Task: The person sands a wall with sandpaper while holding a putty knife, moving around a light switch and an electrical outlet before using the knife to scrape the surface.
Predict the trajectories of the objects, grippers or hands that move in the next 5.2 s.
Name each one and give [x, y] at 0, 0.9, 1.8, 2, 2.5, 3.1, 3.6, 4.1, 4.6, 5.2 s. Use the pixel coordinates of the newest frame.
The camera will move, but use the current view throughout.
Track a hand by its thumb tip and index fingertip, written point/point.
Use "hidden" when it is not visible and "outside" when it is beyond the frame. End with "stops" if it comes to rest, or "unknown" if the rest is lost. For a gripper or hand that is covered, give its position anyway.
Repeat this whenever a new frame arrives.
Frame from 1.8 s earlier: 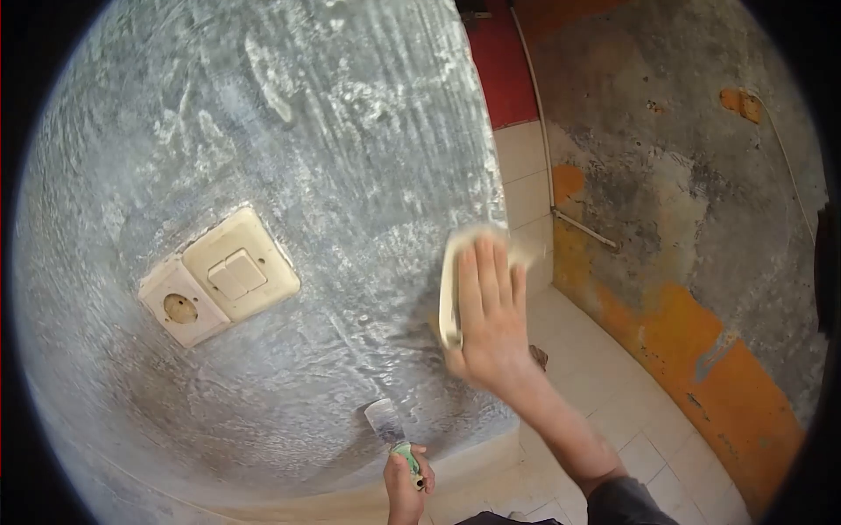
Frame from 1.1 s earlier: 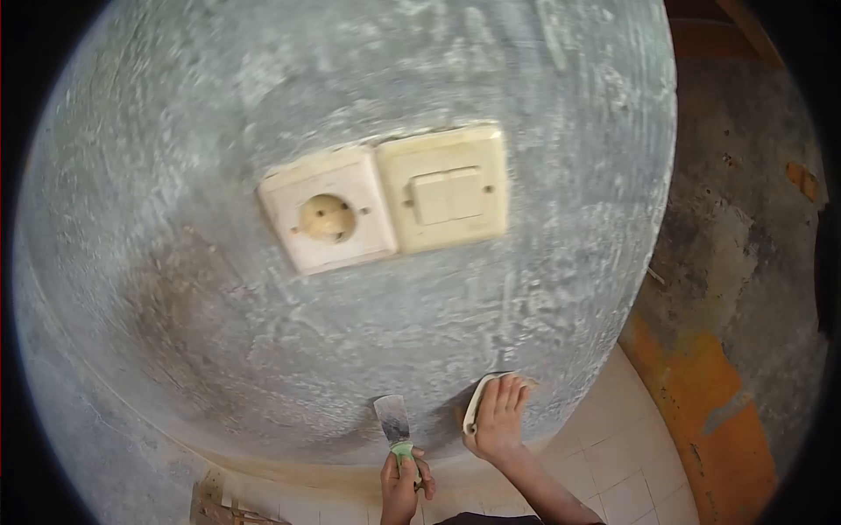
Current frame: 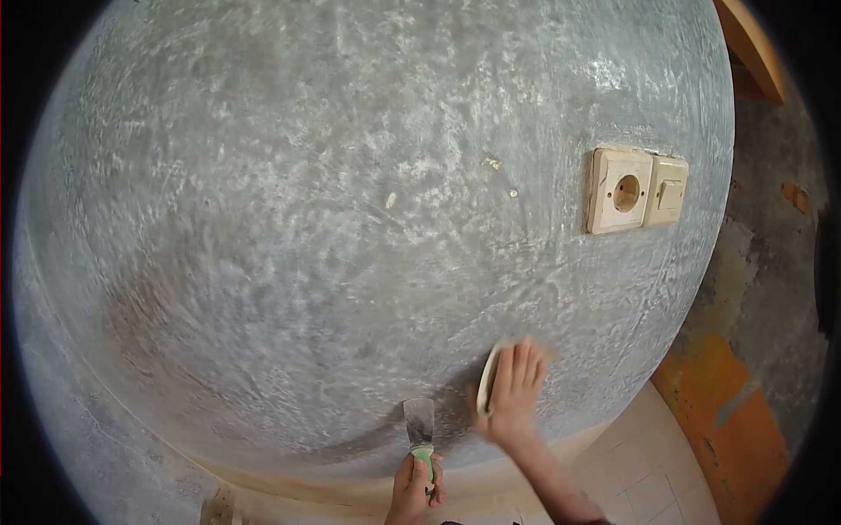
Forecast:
beige sandpaper sheet: [509, 374] [474, 410] [394, 283] [385, 216] [363, 277] [312, 397] [225, 394] [199, 390] [195, 391] [104, 277]
green-handled putty knife: [420, 445] [400, 444] [314, 435] [316, 436] [328, 446] [276, 445] [203, 430] [185, 428] [184, 425] [183, 421]
left hand: [417, 460]/[439, 461] [390, 455]/[416, 449] [299, 446]/[329, 449] [302, 448]/[332, 450] [315, 457]/[342, 462] [267, 458]/[291, 458] [195, 439]/[216, 443] [177, 435]/[196, 439] [175, 431]/[195, 437] [176, 428]/[195, 432]
right hand: [476, 391]/[506, 349] [459, 436]/[465, 393] [370, 301]/[392, 239] [358, 258]/[389, 172] [333, 320]/[351, 255] [301, 421]/[300, 376] [220, 405]/[218, 376] [194, 402]/[193, 373] [193, 401]/[187, 373] [121, 319]/[96, 278]

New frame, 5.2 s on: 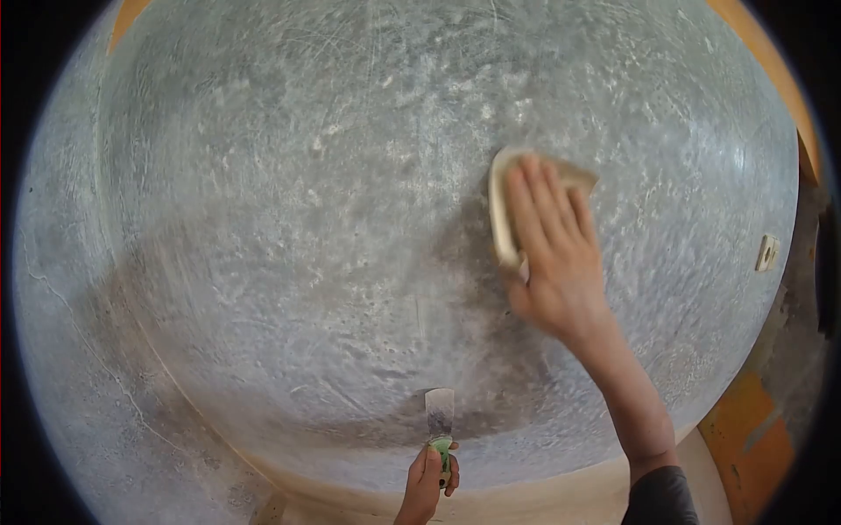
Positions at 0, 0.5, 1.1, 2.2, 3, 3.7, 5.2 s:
beige sandpaper sheet: [534, 203] [470, 280] [514, 162] [336, 130] [331, 140] [340, 159] [481, 223]
green-handled putty knife: [440, 436] [443, 432] [394, 420] [345, 418] [348, 422] [346, 425] [352, 428]
left hand: [431, 449]/[455, 448] [432, 444]/[456, 444] [378, 429]/[410, 435] [331, 424]/[360, 434] [332, 427]/[360, 437] [334, 431]/[360, 439] [345, 435]/[365, 451]
right hand: [492, 279]/[495, 196] [467, 324]/[449, 260] [467, 202]/[502, 137] [322, 184]/[320, 116] [317, 193]/[326, 121] [325, 199]/[334, 135] [452, 249]/[487, 185]

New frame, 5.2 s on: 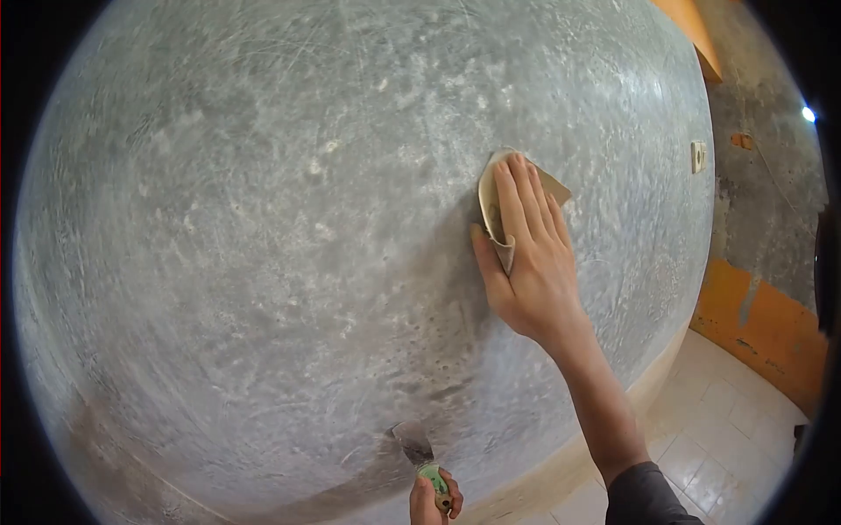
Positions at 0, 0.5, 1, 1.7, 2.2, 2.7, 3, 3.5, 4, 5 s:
beige sandpaper sheet: [515, 203] [519, 237] [539, 294] [513, 399] [480, 430] [415, 473] [389, 440] [405, 436] [407, 462] [391, 458]
green-handled putty knife: [424, 465] [438, 460] [469, 452] [479, 436] [439, 474] [361, 507] [346, 503] [361, 497] [361, 499] [346, 496]
left hand: [424, 474]/[448, 479] [438, 471]/[459, 471] [463, 465]/[488, 466] [487, 452]/[506, 449] [443, 491]/[465, 488] [364, 523]/[384, 518] [349, 519]/[362, 517] [361, 515]/[370, 513] [364, 515]/[369, 515] [350, 513]/[347, 507]
right hand: [493, 237]/[511, 167] [489, 272]/[511, 203] [502, 333]/[529, 273] [496, 428]/[501, 384] [463, 452]/[467, 412] [401, 491]/[406, 456] [367, 456]/[377, 423] [382, 448]/[396, 416] [383, 472]/[398, 445] [375, 466]/[383, 439]

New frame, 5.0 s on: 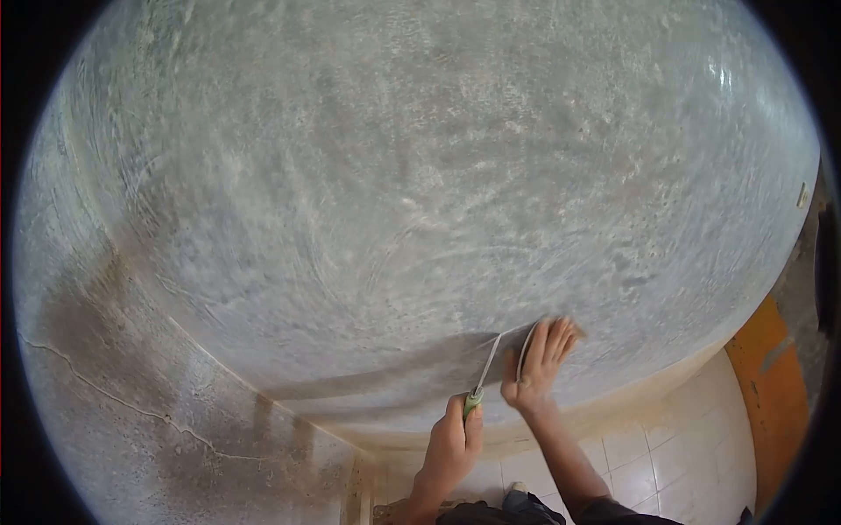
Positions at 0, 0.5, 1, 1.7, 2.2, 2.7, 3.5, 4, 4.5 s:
beige sandpaper sheet: [544, 346] [547, 333] [536, 351] [522, 349] [511, 356] [514, 363] [629, 297] [694, 283] [709, 290]
green-handled putty knife: [478, 387] [479, 386] [493, 380] [459, 392] [439, 398] [445, 401] [496, 395] [571, 378] [644, 353]
left hand: [480, 409]/[473, 402] [478, 407]/[470, 399] [487, 403]/[480, 397] [462, 414]/[457, 408] [440, 420]/[445, 417] [444, 418]/[455, 418] [498, 409]/[505, 410] [576, 389]/[574, 393] [651, 362]/[647, 366]
right hand: [515, 354]/[547, 322] [511, 348]/[543, 312] [504, 364]/[534, 329] [492, 367]/[509, 326] [480, 369]/[507, 331] [485, 375]/[514, 341] [579, 303]/[637, 277] [667, 297]/[699, 269] [687, 305]/[713, 275]

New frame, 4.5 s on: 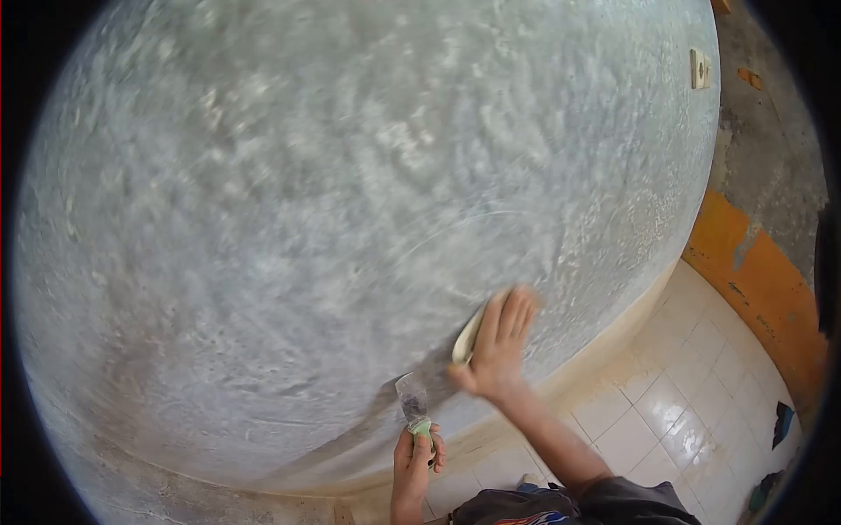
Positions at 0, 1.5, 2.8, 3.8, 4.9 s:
beige sandpaper sheet: [493, 324] [585, 283] [651, 233] [679, 205] [695, 195]
green-handled putty knife: [419, 420] [510, 361] [591, 304] [664, 243] [684, 216]
left hand: [423, 433]/[436, 430] [517, 372]/[523, 375] [591, 309]/[599, 319] [674, 246]/[670, 262] [690, 216]/[690, 229]
right hand: [447, 362]/[499, 297] [545, 307]/[578, 261] [632, 243]/[657, 214] [665, 217]/[680, 190] [685, 208]/[691, 183]

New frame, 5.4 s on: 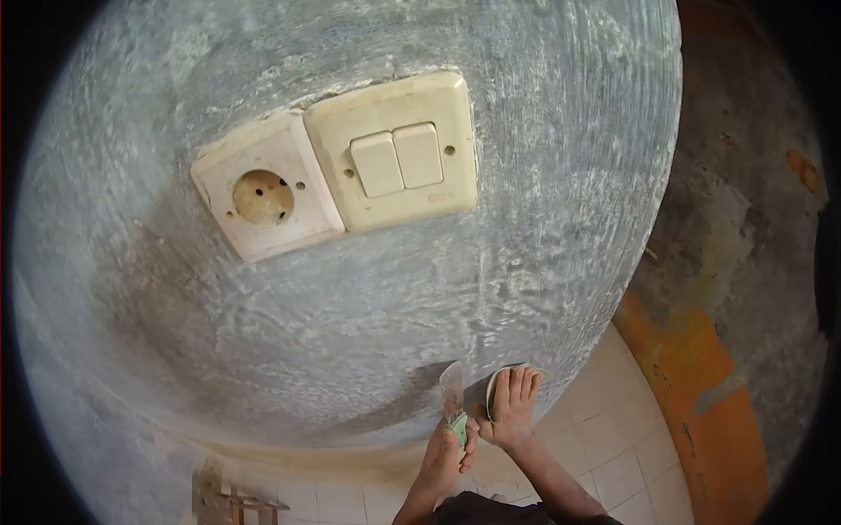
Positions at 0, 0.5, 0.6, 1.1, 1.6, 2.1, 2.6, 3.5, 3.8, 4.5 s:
beige sandpaper sheet: [510, 388] [522, 376] [538, 345] [545, 342] [520, 371] [492, 386] [414, 392] [384, 405] [405, 348] [421, 409]
green-handled putty knife: [456, 413] [472, 407] [474, 402] [473, 410] [476, 410] [429, 423] [341, 431] [314, 443] [318, 448] [341, 441]
left hand: [446, 432]/[474, 429] [465, 427]/[491, 424] [466, 423]/[492, 421] [459, 426]/[495, 430] [466, 427]/[501, 429] [413, 436]/[450, 440] [324, 442]/[363, 435] [302, 454]/[331, 456] [309, 458]/[333, 466] [327, 452]/[354, 462]
right hand: [480, 403]/[505, 366] [490, 395]/[515, 351] [503, 369]/[533, 320] [506, 373]/[535, 324] [485, 394]/[508, 347] [463, 403]/[487, 366] [386, 397]/[413, 367] [360, 403]/[379, 385] [370, 357]/[400, 329] [393, 413]/[419, 394]

